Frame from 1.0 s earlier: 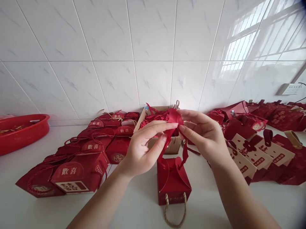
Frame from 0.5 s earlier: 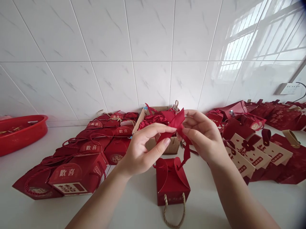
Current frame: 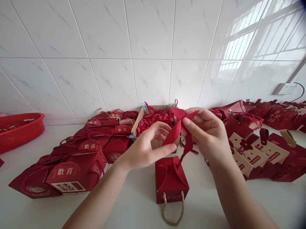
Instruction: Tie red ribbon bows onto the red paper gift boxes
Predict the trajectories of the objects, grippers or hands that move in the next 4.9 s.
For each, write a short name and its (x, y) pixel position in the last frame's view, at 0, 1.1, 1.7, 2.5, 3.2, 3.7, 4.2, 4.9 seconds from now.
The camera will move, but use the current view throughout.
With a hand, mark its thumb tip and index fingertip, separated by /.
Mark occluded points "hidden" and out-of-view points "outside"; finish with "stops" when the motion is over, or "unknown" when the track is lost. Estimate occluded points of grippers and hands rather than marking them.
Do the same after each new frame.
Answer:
red satin ribbon: (179, 124) (183, 125) (168, 132) (167, 137) (167, 161) (171, 167) stops
left hand: (177, 148)/(175, 134) (185, 158)/(181, 144) (165, 135)/(164, 132) (164, 132)/(172, 143) (111, 161)/(112, 160) (149, 165)/(148, 163) (161, 173)/(154, 175) (158, 173)/(149, 174)
right hand: (185, 121)/(184, 114) (190, 120)/(189, 116) (172, 133)/(167, 131) (179, 135)/(168, 139) (225, 158)/(224, 158) (207, 169)/(202, 166) (183, 173)/(192, 180) (190, 166)/(197, 174)

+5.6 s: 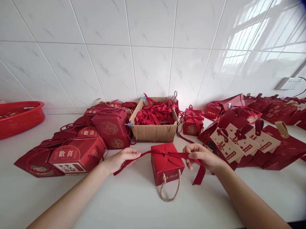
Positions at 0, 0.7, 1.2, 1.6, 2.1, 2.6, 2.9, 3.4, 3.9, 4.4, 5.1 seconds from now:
red gift box with gold rope handle: (167, 164) (162, 164) (164, 169) (162, 169) (163, 168) (163, 169) (163, 168) (162, 166) (162, 171) (164, 174) (163, 170)
red satin ribbon: (167, 153) (162, 152) (162, 150) (161, 149) (161, 151) (161, 157) (163, 155) (161, 156) (159, 160) (166, 160) (167, 160)
left hand: (142, 152)/(135, 160) (148, 163)/(145, 173) (157, 152)/(161, 156) (156, 153)/(160, 153) (157, 158)/(165, 148) (159, 159)/(163, 159) (152, 153)/(151, 158) (138, 153)/(138, 158) (136, 153)/(138, 155) (162, 161)/(163, 161) (163, 159)/(163, 162)
right hand: (187, 158)/(191, 157) (180, 142)/(179, 147) (164, 152)/(165, 156) (161, 152)/(162, 157) (166, 158)/(165, 159) (165, 163)/(166, 165) (170, 155)/(173, 157) (180, 157)/(185, 159) (180, 165)/(182, 164) (172, 159)/(169, 157) (175, 154)/(178, 159)

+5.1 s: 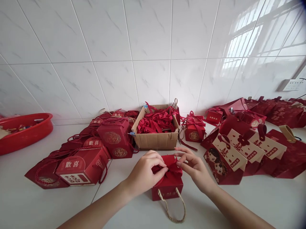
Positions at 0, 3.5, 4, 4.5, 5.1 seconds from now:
red gift box with red cord handles: (114, 133) hidden hidden (134, 182) (154, 171)

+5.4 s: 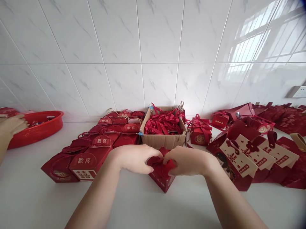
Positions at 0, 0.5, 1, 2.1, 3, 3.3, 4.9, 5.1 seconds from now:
red gift box with red cord handles: (163, 172) (164, 166) (166, 167) (169, 171) stops
red satin ribbon: hidden hidden hidden hidden (179, 128) (166, 123) hidden (156, 155)
left hand: (153, 169)/(163, 162) (143, 195)/(163, 194) (158, 186)/(155, 178) (151, 175)/(149, 164) (170, 130)/(167, 116) (157, 122)/(157, 124) unknown
right hand: (175, 173)/(176, 174) (180, 159)/(178, 165) (182, 160)/(175, 158) (171, 131)/(170, 133) (183, 121)/(181, 115) (186, 121)/(182, 112) (184, 130)/(175, 113) (170, 148)/(151, 135)

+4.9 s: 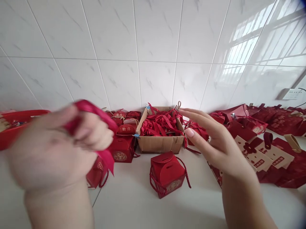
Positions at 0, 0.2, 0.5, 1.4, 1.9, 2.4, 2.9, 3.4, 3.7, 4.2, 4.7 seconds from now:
red gift box with red cord handles: (167, 174) (167, 174) (167, 174) (167, 174) (167, 174) (168, 173) (160, 175) (157, 172) stops
red satin ribbon: hidden (155, 164) (155, 180) (197, 153) (194, 216) (192, 216) (191, 216) (201, 180) (198, 189) (197, 191) (195, 192)
right hand: (185, 134)/(175, 114) (171, 156)/(149, 140) (166, 179)/(164, 174) (204, 158)/(218, 165) (182, 179)/(178, 177) unknown

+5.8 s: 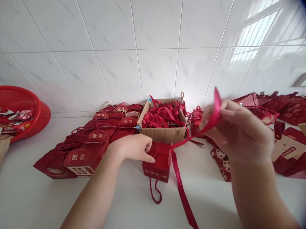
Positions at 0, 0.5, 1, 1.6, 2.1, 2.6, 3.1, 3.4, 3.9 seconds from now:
red gift box with red cord handles: (157, 162) (165, 159) (164, 160) (164, 160) (164, 162) stops
red satin ribbon: (175, 149) (178, 154) (175, 154) (173, 154) (170, 155) (170, 155) (162, 148) stops
left hand: (154, 161)/(146, 153) (156, 146)/(155, 143) (155, 145)/(154, 141) (152, 145)/(149, 144) (153, 150)/(148, 149) (151, 138)/(146, 143) (117, 101)/(119, 104) (138, 116)/(133, 122) (147, 139)/(139, 144)
right hand: (218, 111)/(220, 121) (173, 135)/(178, 141) (165, 141)/(170, 146) (163, 142)/(170, 146) (161, 145)/(165, 148) (159, 142)/(161, 146) (181, 163)/(189, 157) (185, 154)/(188, 153) (195, 137)/(204, 144)

